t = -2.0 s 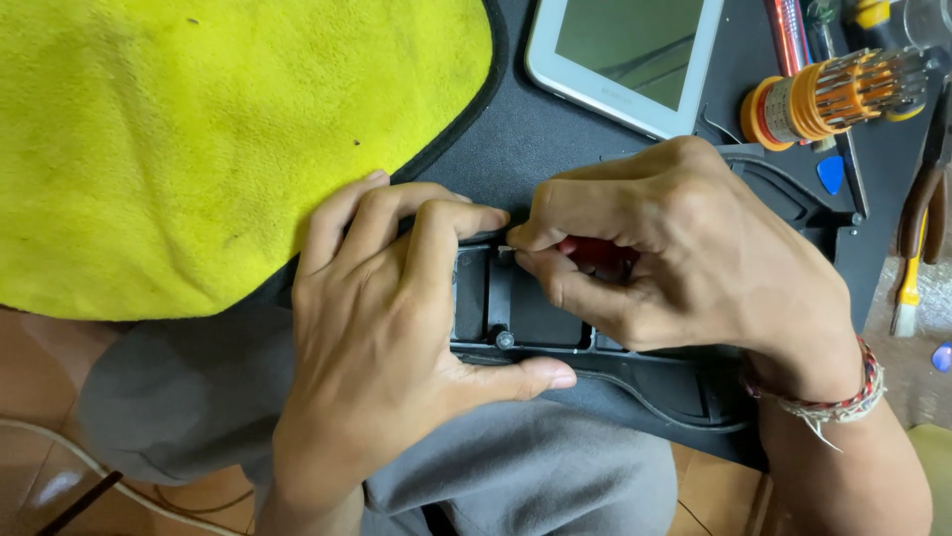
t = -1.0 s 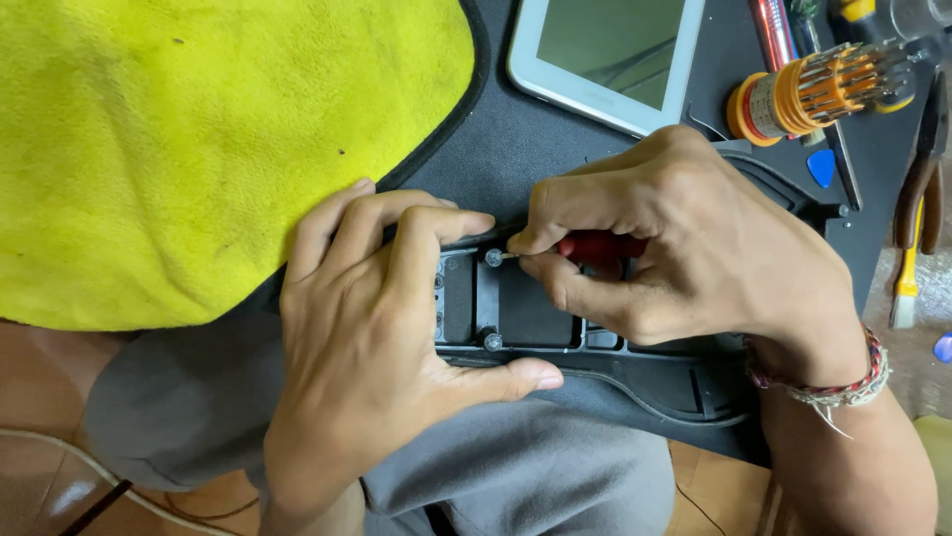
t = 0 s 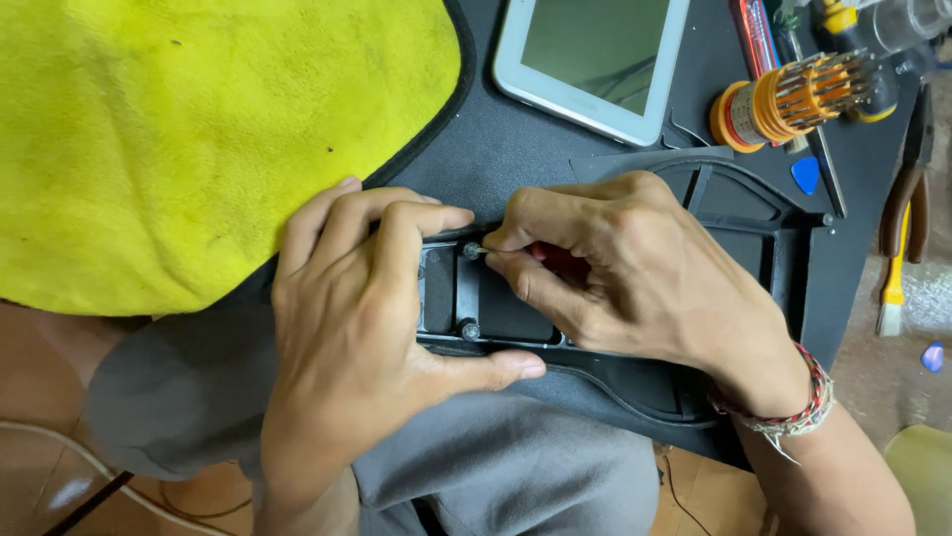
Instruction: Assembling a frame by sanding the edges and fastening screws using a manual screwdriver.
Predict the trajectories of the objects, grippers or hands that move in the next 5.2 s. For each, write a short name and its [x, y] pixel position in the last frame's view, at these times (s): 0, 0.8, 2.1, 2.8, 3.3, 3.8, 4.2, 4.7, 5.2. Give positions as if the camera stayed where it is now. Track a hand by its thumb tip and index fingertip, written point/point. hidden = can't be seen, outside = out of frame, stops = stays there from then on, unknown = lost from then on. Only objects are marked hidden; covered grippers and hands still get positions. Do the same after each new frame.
black plastic frame: [607, 295] [601, 303] [600, 307] [615, 261] [594, 258] [592, 263] stops
small red-handled screwdriver: [550, 259] [558, 250] [614, 233] [580, 285] [548, 294] stops
left hand: [553, 378]/[449, 226] [544, 376]/[458, 223] [545, 365]/[492, 205] [569, 345]/[474, 235] [543, 336]/[462, 234] [541, 321]/[453, 240] [537, 316]/[452, 243] [545, 324]/[454, 244] [551, 322]/[452, 245]
right hand: [501, 257]/[513, 263] [505, 251]/[507, 266] [536, 207]/[547, 219] [525, 261]/[522, 271] [508, 272]/[498, 278] [499, 271]/[495, 276] [502, 273]/[499, 278] [511, 276]/[502, 282] [511, 270]/[508, 281]

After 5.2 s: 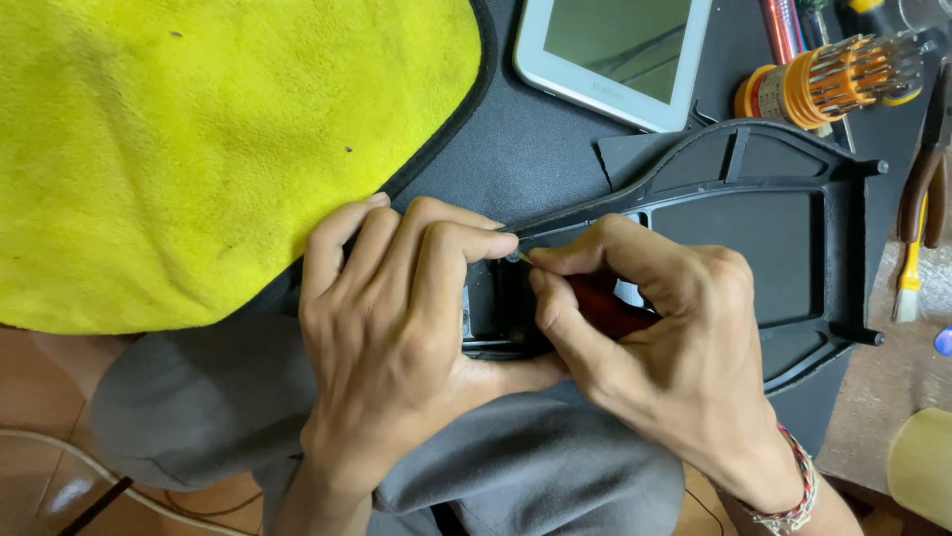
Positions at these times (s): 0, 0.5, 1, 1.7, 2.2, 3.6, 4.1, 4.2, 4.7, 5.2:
black plastic frame: [653, 274] [654, 272] [653, 277] [656, 275] [669, 295] [657, 285] stops
small red-handled screwdriver: [593, 302] [581, 303] [582, 306] [598, 303] [601, 261] [609, 232] [617, 227] [620, 227] [607, 235] [629, 213]
left hand: [602, 332]/[490, 252] [593, 313]/[490, 250] [593, 333]/[495, 247] [606, 356]/[510, 226] [616, 380]/[509, 235] [622, 374]/[505, 230] [618, 374]/[505, 227] [619, 373]/[508, 226] [619, 370]/[502, 234] [619, 375]/[511, 230]
right hand: [551, 275]/[546, 287] [537, 281]/[540, 293] [541, 281]/[539, 293] [551, 281]/[559, 300] [567, 258]/[622, 281] [550, 257]/[567, 272] [550, 248]/[578, 266] [554, 247]/[583, 265] [545, 247]/[564, 269] [556, 242]/[581, 257]

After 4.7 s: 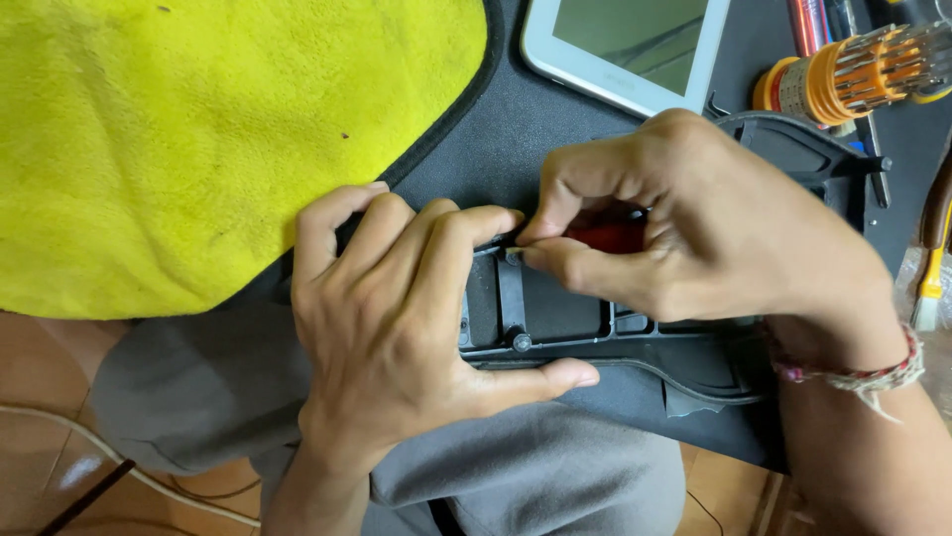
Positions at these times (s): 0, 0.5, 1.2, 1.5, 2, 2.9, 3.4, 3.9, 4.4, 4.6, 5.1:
small red-handled screwdriver: [604, 237] [628, 215] [625, 213] [616, 217] [618, 212] [620, 200] [622, 200] [623, 199] [625, 198] hidden hidden
left hand: [610, 380]/[494, 232] [611, 384]/[503, 230] [616, 374]/[503, 231] [613, 378]/[494, 239] [611, 375]/[491, 237] [614, 373]/[496, 236] [611, 380]/[499, 234] [616, 385]/[503, 233] [616, 388]/[492, 259] [615, 381]/[490, 256] [614, 379]/[493, 249]
right hand: [539, 247]/[558, 271] [550, 243]/[576, 260] [556, 235]/[538, 250] [532, 248]/[531, 259] [542, 250]/[530, 261] [546, 251]/[548, 265] [558, 257]/[576, 281] [556, 249]/[572, 270] [538, 254]/[574, 279] [541, 250]/[575, 280] [542, 249]/[560, 279]

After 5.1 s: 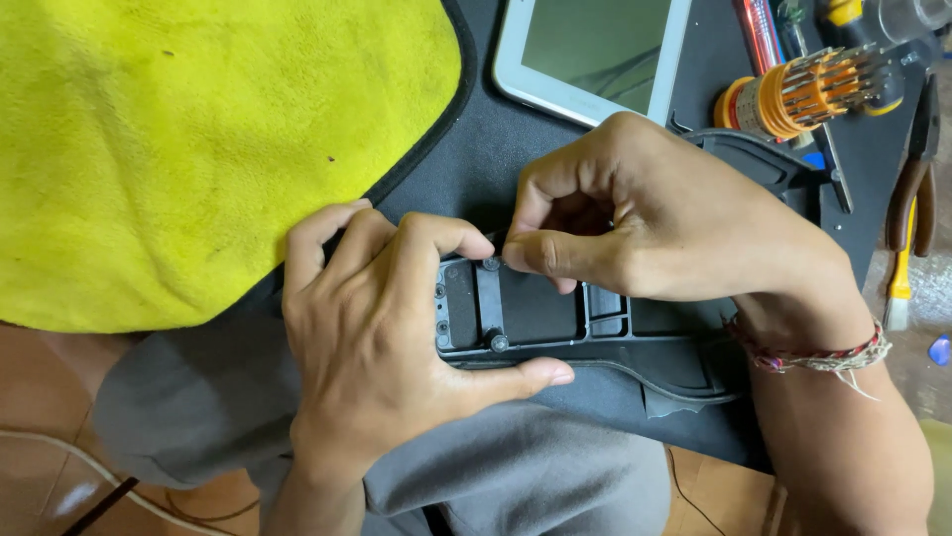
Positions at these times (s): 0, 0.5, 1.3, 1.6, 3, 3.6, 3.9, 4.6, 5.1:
left hand: [582, 376]/[465, 257] [582, 385]/[454, 249] [568, 387]/[466, 302] [522, 346]/[414, 255] [483, 388]/[482, 374] [474, 347]/[438, 315] [561, 387]/[496, 224] [556, 398]/[484, 241] [553, 392]/[485, 241]
right hand: [512, 256]/[530, 284] [524, 242]/[536, 273] [524, 243]/[533, 270] [526, 246]/[524, 269] [534, 248]/[529, 274] [531, 252]/[530, 276] [540, 262]/[536, 283] [503, 268]/[531, 290] [504, 259]/[528, 292]

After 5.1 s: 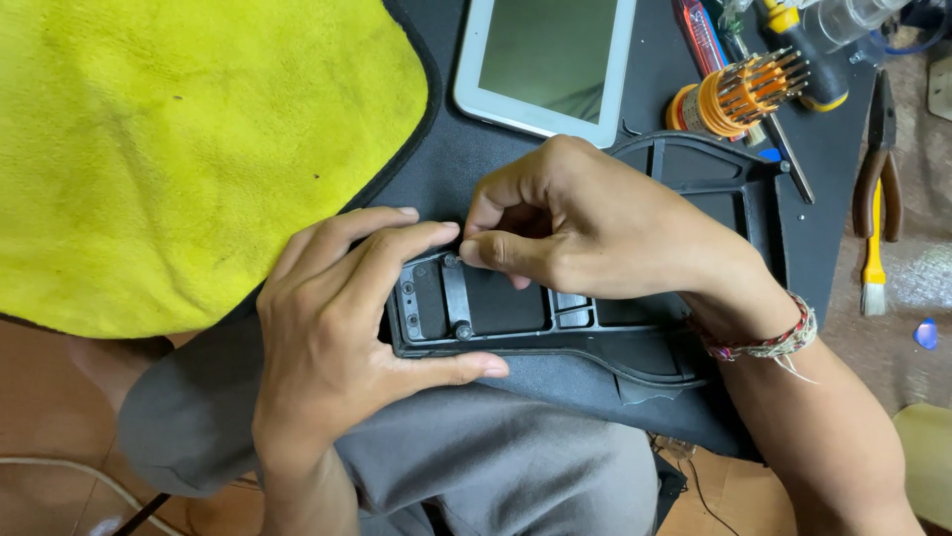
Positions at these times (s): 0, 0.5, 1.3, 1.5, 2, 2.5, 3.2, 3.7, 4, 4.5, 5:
small red-handled screwdriver: hidden [515, 254] [517, 268] [527, 263] [534, 247] [537, 242] [540, 246] [537, 246] [544, 239] [544, 244] hidden
right hand: [460, 249]/[485, 279] [488, 265]/[496, 270] [471, 278]/[477, 275] [493, 273]/[475, 266] [470, 269]/[452, 229] [466, 274]/[451, 250] [474, 276]/[450, 256] [470, 264]/[454, 260] [479, 256]/[453, 256] [484, 271]/[455, 257] [469, 266]/[450, 258]

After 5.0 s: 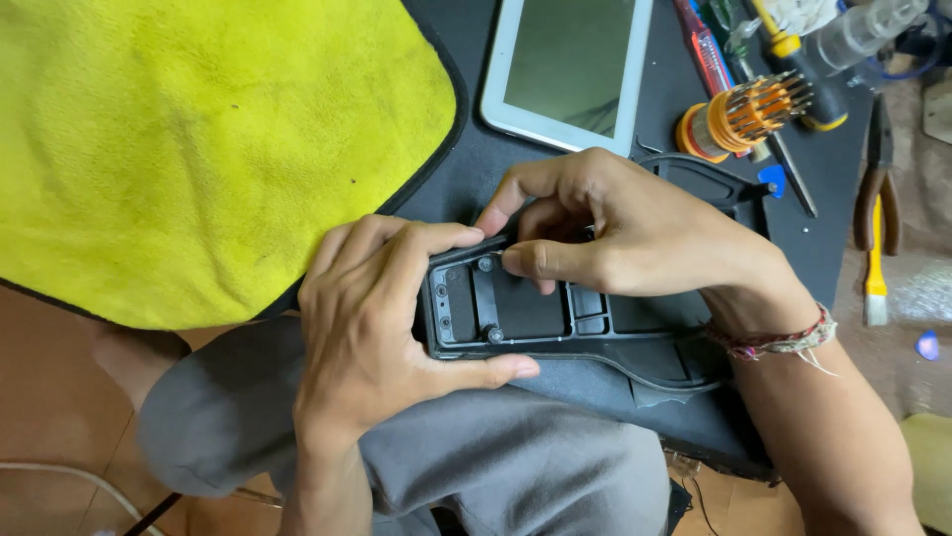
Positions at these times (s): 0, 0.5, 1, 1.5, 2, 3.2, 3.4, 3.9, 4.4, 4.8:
black plastic frame: [601, 290] [645, 383] outside outside outside outside outside outside outside outside
left hand: [541, 369]/[470, 240] [570, 453]/[500, 330] [651, 524]/[640, 406] outside outside outside outside outside outside outside
right hand: [502, 257]/[483, 251] [674, 324]/[671, 319] outside outside outside outside outside outside outside outside

